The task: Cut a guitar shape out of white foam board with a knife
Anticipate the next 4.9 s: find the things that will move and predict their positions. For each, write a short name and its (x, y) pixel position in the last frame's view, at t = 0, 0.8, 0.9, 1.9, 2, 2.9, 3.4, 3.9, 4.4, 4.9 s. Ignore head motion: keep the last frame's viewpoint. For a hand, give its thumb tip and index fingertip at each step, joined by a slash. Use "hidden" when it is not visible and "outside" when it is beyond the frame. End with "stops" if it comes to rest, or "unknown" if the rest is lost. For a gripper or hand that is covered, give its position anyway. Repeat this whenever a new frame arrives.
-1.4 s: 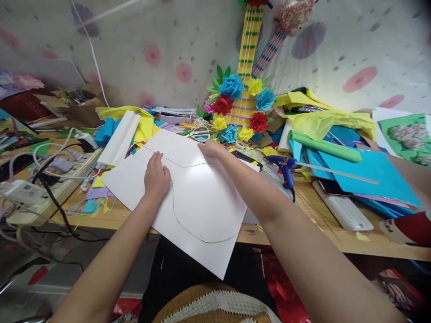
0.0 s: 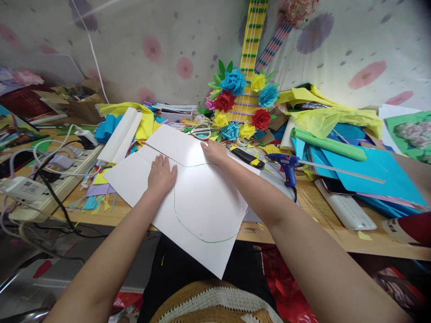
black and yellow utility knife: (249, 159) (247, 156) (247, 156) (200, 161) (200, 161) (195, 164) (196, 163) (197, 163) stops
left hand: (175, 166)/(166, 157) (182, 166)/(170, 156) (181, 165)/(170, 155) (179, 157)/(179, 149) stops
right hand: (202, 143)/(207, 146) (237, 156)/(242, 149) (237, 155)/(241, 149) (200, 163)/(193, 155) (199, 163)/(192, 156) (199, 165)/(191, 158) (201, 164)/(193, 160) (205, 163)/(192, 159) stops

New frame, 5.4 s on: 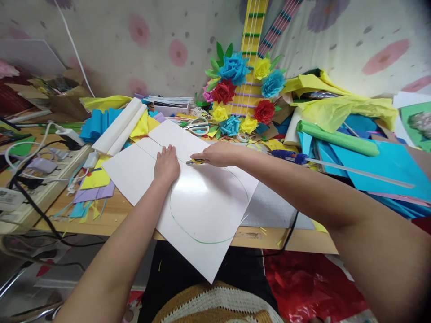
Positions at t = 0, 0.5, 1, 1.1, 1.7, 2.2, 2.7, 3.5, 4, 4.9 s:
black and yellow utility knife: (199, 161) (202, 162) (203, 161) (203, 161) (206, 160) (208, 160) (211, 160) (216, 160) (218, 160) (214, 158)
left hand: (175, 156)/(174, 147) (175, 156)/(173, 147) (175, 155)/(174, 147) (175, 156)/(174, 147) (175, 156)/(174, 148) (175, 156)/(174, 147) (175, 155)/(174, 147) (175, 156)/(174, 147) (175, 155)/(174, 147) (190, 158)/(190, 150)
right hand: (206, 161)/(191, 158) (206, 160)/(194, 157) (209, 159)/(197, 158) (209, 159)/(197, 157) (211, 158)/(199, 157) (214, 158)/(202, 156) (216, 157)/(204, 156) (222, 158)/(209, 155) (224, 158)/(212, 155) (220, 157)/(208, 153)

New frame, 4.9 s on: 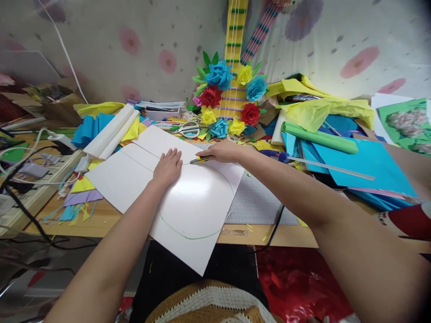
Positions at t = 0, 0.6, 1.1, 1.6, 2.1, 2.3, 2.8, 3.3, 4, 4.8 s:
white foam board with guitar outline: (169, 188) (169, 187) (169, 186) (169, 186) (169, 186) (169, 186) (169, 186) (169, 187) (161, 184) (160, 184)
black and yellow utility knife: (203, 160) (204, 159) (209, 161) (211, 162) (214, 163) (216, 163) (219, 166) (223, 163) (210, 155) (212, 157)
right hand: (207, 158)/(197, 155) (211, 157)/(199, 154) (215, 160)/(203, 156) (216, 163)/(206, 156) (220, 165)/(209, 158) (221, 166)/(211, 159) (223, 169)/(215, 161) (228, 164)/(217, 157) (214, 157)/(205, 151) (216, 157)/(207, 151)

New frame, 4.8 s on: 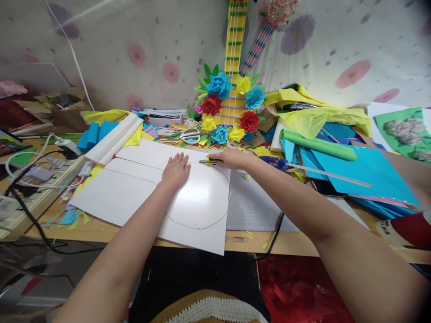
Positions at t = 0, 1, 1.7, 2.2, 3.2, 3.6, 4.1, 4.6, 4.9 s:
black and yellow utility knife: (213, 162) (216, 163) (220, 164) (220, 163) (217, 162) (220, 164) (222, 165) (224, 167) (226, 168)
right hand: (216, 163)/(208, 157) (220, 164)/(212, 158) (224, 167)/(215, 159) (224, 165)/(216, 158) (221, 164)/(213, 157) (223, 166)/(216, 158) (225, 168)/(218, 159) (227, 169)/(220, 161) (228, 170)/(222, 163)

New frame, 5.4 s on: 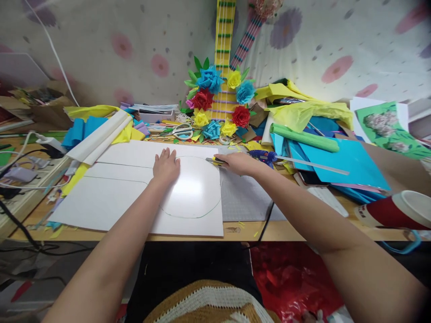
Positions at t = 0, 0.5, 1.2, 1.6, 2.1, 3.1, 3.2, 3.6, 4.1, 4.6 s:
black and yellow utility knife: (219, 162) (216, 155) (218, 157) (219, 157) (220, 159) (222, 162) (223, 163) (224, 165) (225, 169) (227, 173)
left hand: (177, 160)/(173, 151) (195, 159)/(191, 150) stops
right hand: (221, 164)/(215, 157) (217, 157)/(211, 150) (219, 159)/(213, 151) (220, 159)/(215, 152) (221, 160)/(216, 153) (225, 165)/(221, 156) (225, 166)/(221, 157) (225, 167)/(222, 159) (228, 171)/(224, 163) (230, 175)/(227, 164)

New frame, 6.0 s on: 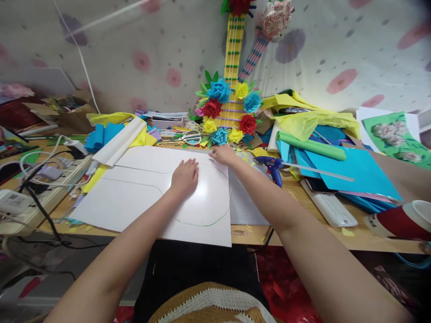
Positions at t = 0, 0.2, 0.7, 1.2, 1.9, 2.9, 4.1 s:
white foam board with guitar outline: (160, 191) (160, 194) (161, 193) (161, 193) (166, 192) (168, 193) (170, 193)
black and yellow utility knife: (230, 160) (229, 160) (230, 164) (245, 174) (232, 165) (185, 167) (181, 168)
left hand: (197, 170)/(199, 164) (202, 176)/(205, 172) (201, 177)/(206, 174) (202, 178)/(206, 172) (205, 175)/(208, 166) (181, 177)/(170, 157) (160, 171)/(164, 167)
right hand: (209, 154)/(213, 154) (206, 153)/(212, 153) (207, 152)/(212, 152) (227, 155)/(232, 149) (223, 157)/(223, 157) (183, 171)/(184, 168) (182, 171)/(182, 167)

